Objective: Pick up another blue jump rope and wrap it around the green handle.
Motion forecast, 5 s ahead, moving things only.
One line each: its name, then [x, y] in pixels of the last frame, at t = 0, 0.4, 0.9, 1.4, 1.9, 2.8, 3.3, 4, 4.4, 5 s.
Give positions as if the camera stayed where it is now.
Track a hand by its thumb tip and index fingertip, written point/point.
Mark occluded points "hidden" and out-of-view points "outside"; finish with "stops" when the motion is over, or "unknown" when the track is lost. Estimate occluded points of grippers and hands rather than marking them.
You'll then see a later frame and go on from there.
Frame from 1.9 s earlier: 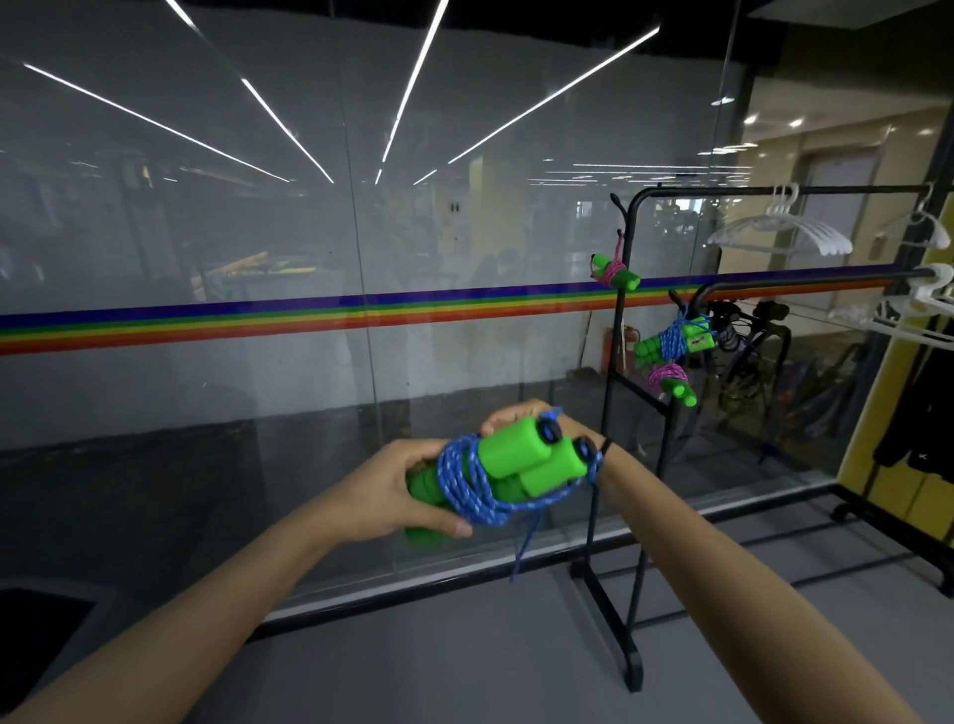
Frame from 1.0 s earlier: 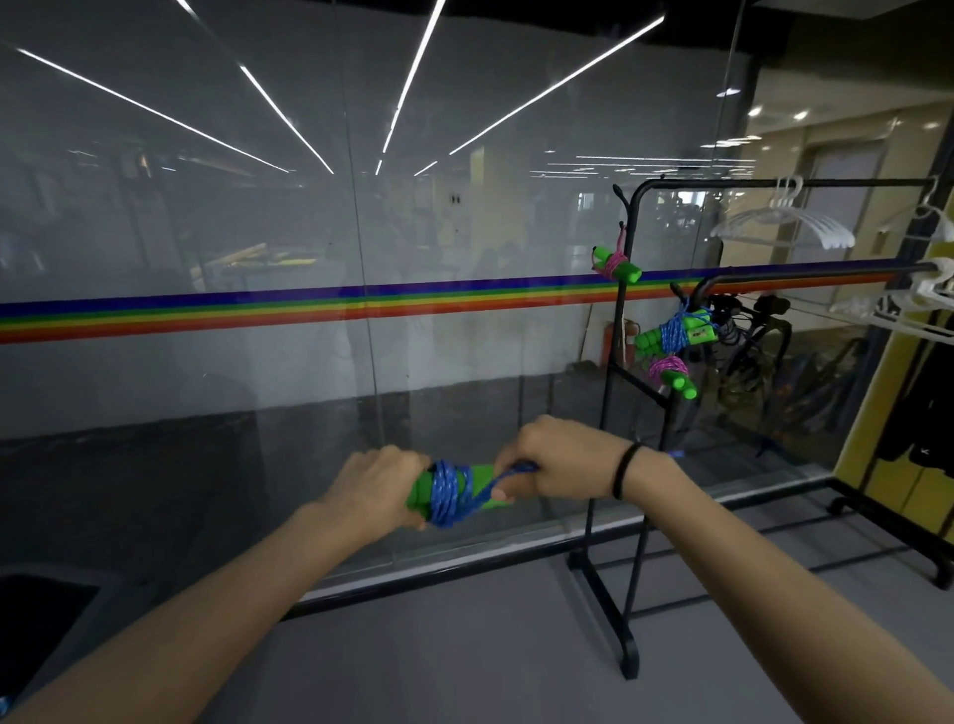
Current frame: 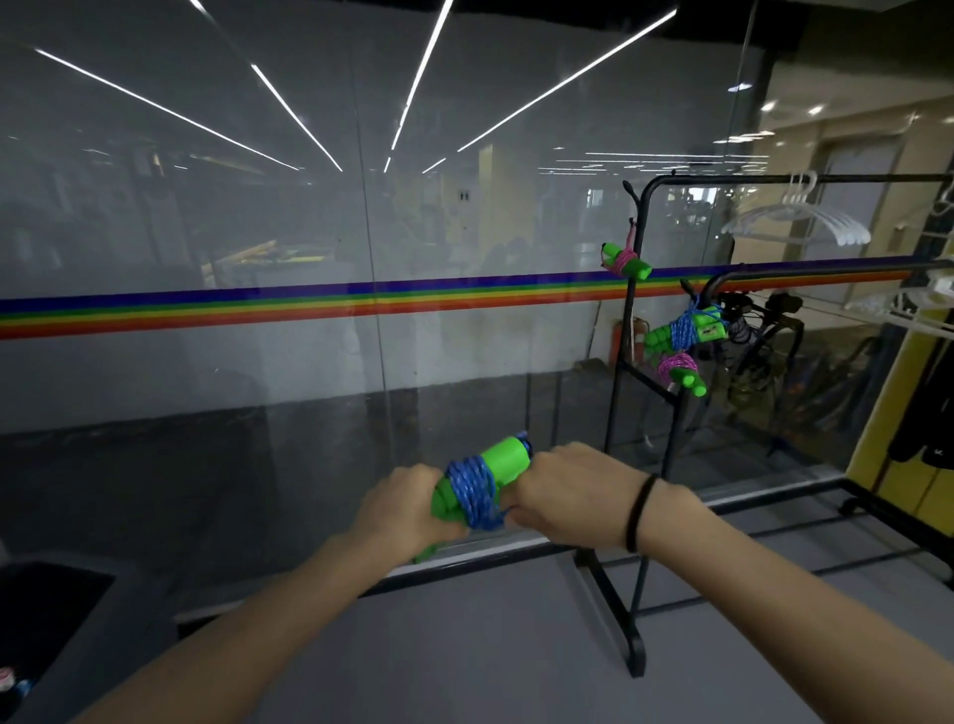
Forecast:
blue jump rope with green handles: [473, 490] [512, 538] [483, 457] [440, 455] [461, 431] [468, 436] [461, 456] [453, 479] [454, 464] [423, 484]
left hand: [470, 529]/[449, 510] [478, 594]/[491, 567] [509, 481]/[500, 474] [483, 484]/[477, 466] [502, 466]/[488, 431] [500, 472]/[491, 422] [486, 489]/[475, 446] [478, 516]/[475, 469] [479, 484]/[474, 461] [445, 497]/[450, 481]
right hand: [497, 501]/[500, 495] [501, 470]/[507, 476] [508, 445]/[509, 464] [527, 448]/[550, 481] [501, 435]/[494, 411] [485, 435]/[486, 405] [488, 459]/[496, 447] [481, 482]/[486, 473] [483, 458]/[486, 450] [446, 479]/[446, 472]

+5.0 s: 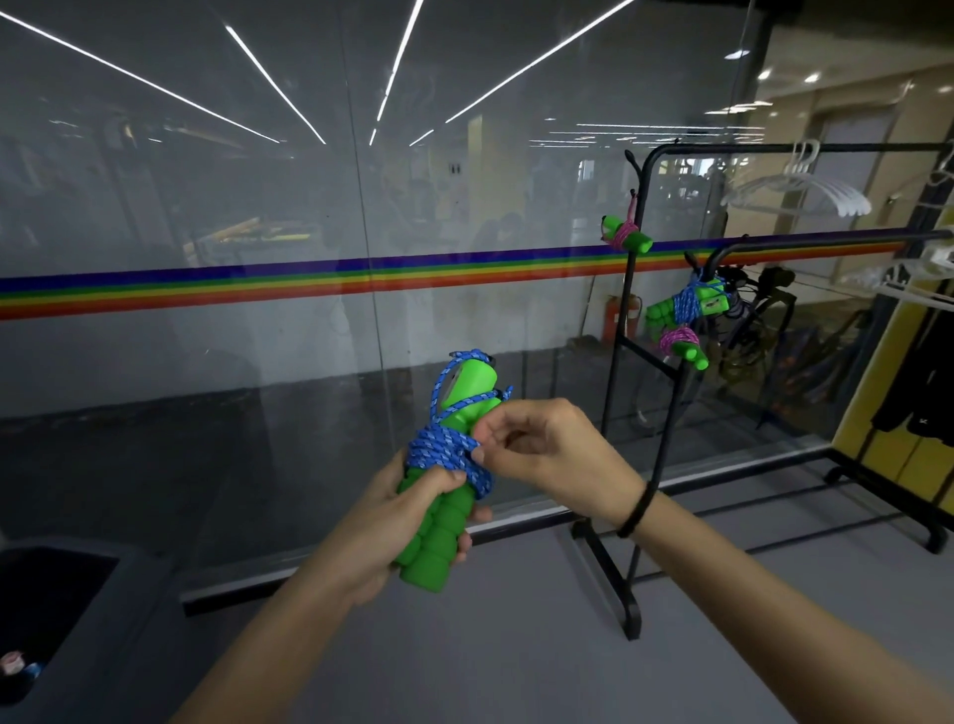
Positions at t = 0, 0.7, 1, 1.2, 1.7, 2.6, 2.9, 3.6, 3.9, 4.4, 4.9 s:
blue jump rope with green handles: [447, 460] [409, 474] [395, 501] [393, 507] [416, 495] [499, 398] [509, 387] [511, 355] [511, 359] [526, 360] [539, 320]
left hand: [470, 472]/[472, 456] [429, 488]/[426, 466] [412, 515]/[412, 492] [408, 529]/[406, 498] [431, 510]/[431, 489] [511, 405]/[512, 400] [524, 394]/[519, 388] [533, 361]/[522, 363] [536, 363]/[524, 363] [520, 360]/[517, 362] [539, 300]/[537, 295]
right hand: [472, 454]/[470, 447] [436, 441]/[448, 429] [425, 476]/[422, 476] [428, 487]/[420, 493] [435, 483]/[452, 476] [513, 389]/[519, 381] [525, 378]/[530, 373] [542, 323]/[544, 328] [549, 338]/[556, 328] [537, 311]/[538, 315] [539, 281]/[539, 283]

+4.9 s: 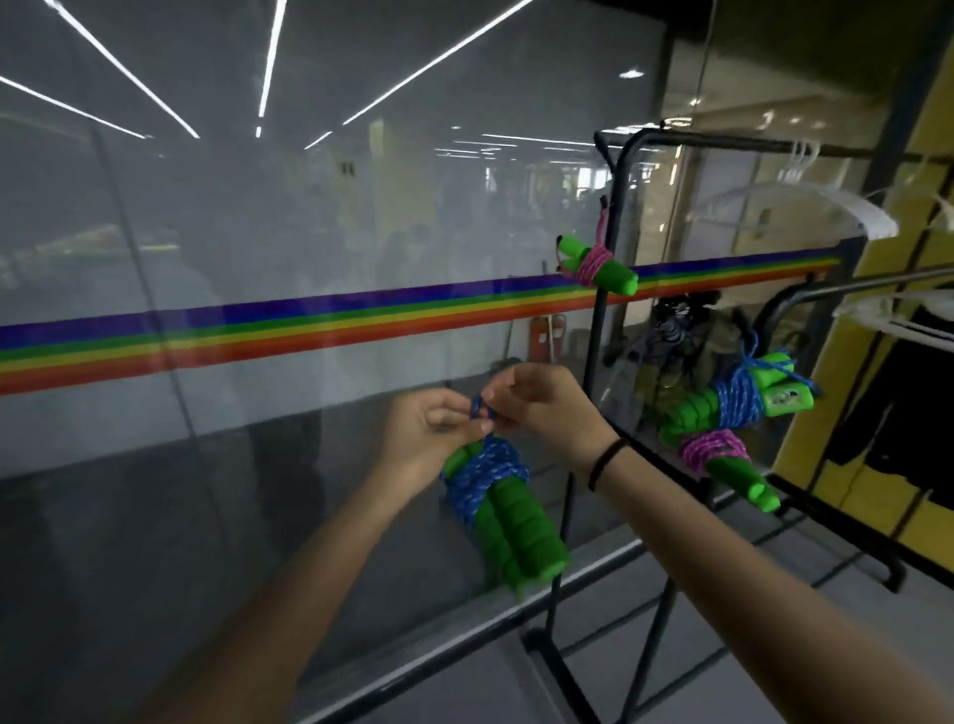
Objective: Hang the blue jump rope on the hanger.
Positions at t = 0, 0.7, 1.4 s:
blue jump rope with green handles: [490, 484] [546, 218] [582, 204]
left hand: [486, 433]/[480, 419] [553, 182]/[558, 176] [604, 176]/[609, 168]
right hand: [482, 391]/[485, 402] [570, 176]/[563, 177] [617, 173]/[617, 172]

